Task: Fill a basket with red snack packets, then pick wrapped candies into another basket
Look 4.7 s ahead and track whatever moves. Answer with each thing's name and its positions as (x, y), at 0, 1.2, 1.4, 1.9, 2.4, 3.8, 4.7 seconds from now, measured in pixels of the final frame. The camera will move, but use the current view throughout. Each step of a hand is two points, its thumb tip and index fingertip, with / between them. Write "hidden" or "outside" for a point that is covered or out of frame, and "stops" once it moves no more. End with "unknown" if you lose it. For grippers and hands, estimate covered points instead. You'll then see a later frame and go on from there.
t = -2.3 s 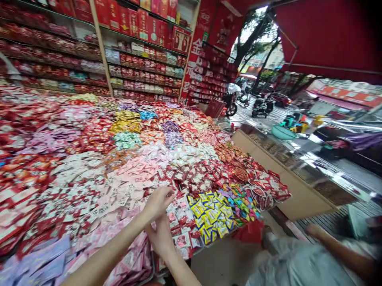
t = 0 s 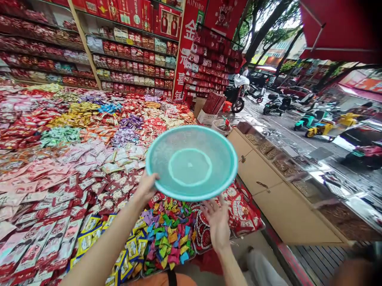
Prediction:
teal plastic mesh basket: (192, 163) (136, 183) (121, 189) stops
yellow wrapped candy: hidden (179, 205) (168, 210) (163, 216) (146, 194) hidden (151, 198)
red wrapped candy: hidden hidden hidden hidden hidden (176, 211) (148, 188)
right hand: (220, 203)/(213, 194) (179, 204)/(178, 200) (169, 216)/(167, 208) (170, 219)/(170, 203) (187, 210)/(185, 208) (177, 214)/(178, 212) (178, 206)/(176, 207)

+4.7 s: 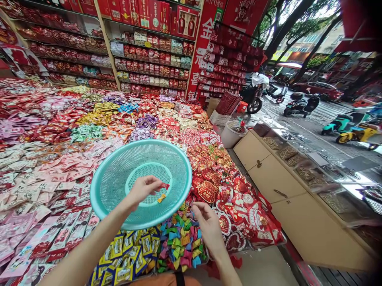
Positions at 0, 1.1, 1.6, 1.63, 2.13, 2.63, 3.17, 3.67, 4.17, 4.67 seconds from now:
teal plastic mesh basket: (142, 184) (143, 184) (148, 182) (148, 182) (152, 181) stops
red wrapped candy: (165, 186) (162, 194) stops
blue wrapped candy: hidden hidden hidden hidden (197, 188) (161, 187) (162, 187) (163, 198) stops
left hand: (166, 184)/(164, 188) (115, 202)/(111, 200) unknown
right hand: (194, 208)/(192, 208) (197, 217)/(193, 216) (202, 217)/(201, 219) (202, 217)/(201, 219) (200, 190)/(199, 190) (165, 185)/(167, 185) (166, 185)/(167, 185) (205, 189)/(205, 183) (191, 215)/(191, 213) (191, 214)/(190, 218)

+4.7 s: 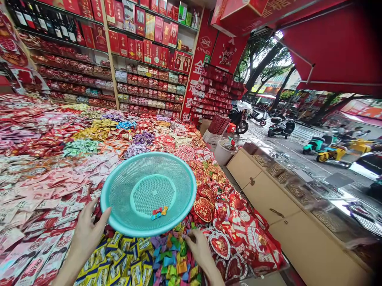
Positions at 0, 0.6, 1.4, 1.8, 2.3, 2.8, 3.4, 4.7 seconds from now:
light pink wrapped candy: hidden (188, 231) (166, 230) (167, 204) (163, 214) stops
left hand: (109, 208)/(98, 198) (124, 213)/(120, 199) (162, 230)/(161, 240) (134, 223)/(133, 215) (116, 222)/(116, 212) (118, 219)/(117, 210) (116, 222)/(115, 213) (159, 234)/(159, 244)
right hand: (187, 235)/(187, 240) (194, 228)/(193, 235) (172, 225)/(171, 233) (173, 199)/(172, 204) (161, 204)/(166, 206) (183, 237)/(182, 240) (178, 249)/(180, 247) (165, 249)/(169, 257)

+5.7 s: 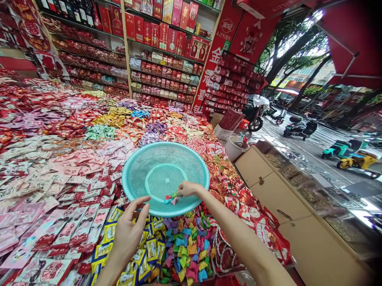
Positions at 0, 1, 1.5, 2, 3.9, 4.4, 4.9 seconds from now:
light blue wrapped candy: hidden hidden hidden (193, 228) (179, 200) stops
left hand: (150, 206)/(150, 200) (147, 197)/(130, 185) (147, 197)/(127, 185) (146, 198)/(126, 187) (147, 197)/(131, 187) (147, 199)/(131, 187) unknown
right hand: (179, 195)/(182, 198) (192, 230)/(197, 233) (189, 235)/(192, 231) (197, 228)/(200, 230) (184, 225)/(186, 221) (180, 227)/(182, 221) (185, 235)/(190, 231)

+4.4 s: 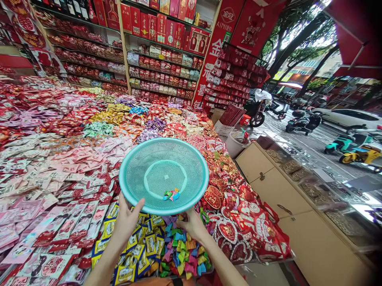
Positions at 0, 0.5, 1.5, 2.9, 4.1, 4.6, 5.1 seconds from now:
orange wrapped candy: hidden (182, 233) (171, 194) stops
bright pink wrapped candy: hidden hidden hidden (194, 206) (176, 190) stops
right hand: (179, 222)/(181, 217) (183, 231)/(188, 226) (200, 193)/(202, 198) (198, 205)/(198, 204) (186, 216)/(186, 216) (183, 218)/(180, 215) (184, 220)/(182, 220)

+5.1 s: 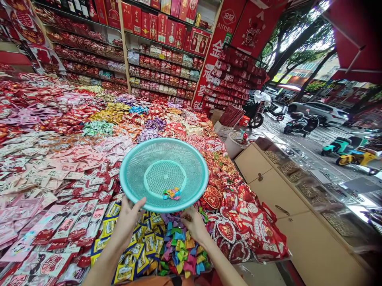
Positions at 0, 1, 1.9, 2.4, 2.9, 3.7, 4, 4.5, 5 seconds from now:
teal plastic mesh basket: (164, 175) (164, 176) (146, 170) (143, 172) stops
purple wrapped candy: (178, 218) (175, 198) (162, 193) stops
left hand: (146, 195)/(135, 186) (150, 198)/(144, 191) (137, 200)/(136, 200) (137, 202)/(136, 203) (139, 202)/(135, 201) (137, 199)/(134, 190) (145, 216)/(144, 214) (195, 281)/(198, 279) (191, 282)/(198, 279)
right hand: (183, 220)/(181, 220) (179, 197)/(177, 195) (189, 223)/(185, 221) (194, 254)/(190, 245) (194, 244)/(193, 242) (205, 253)/(209, 262) unknown

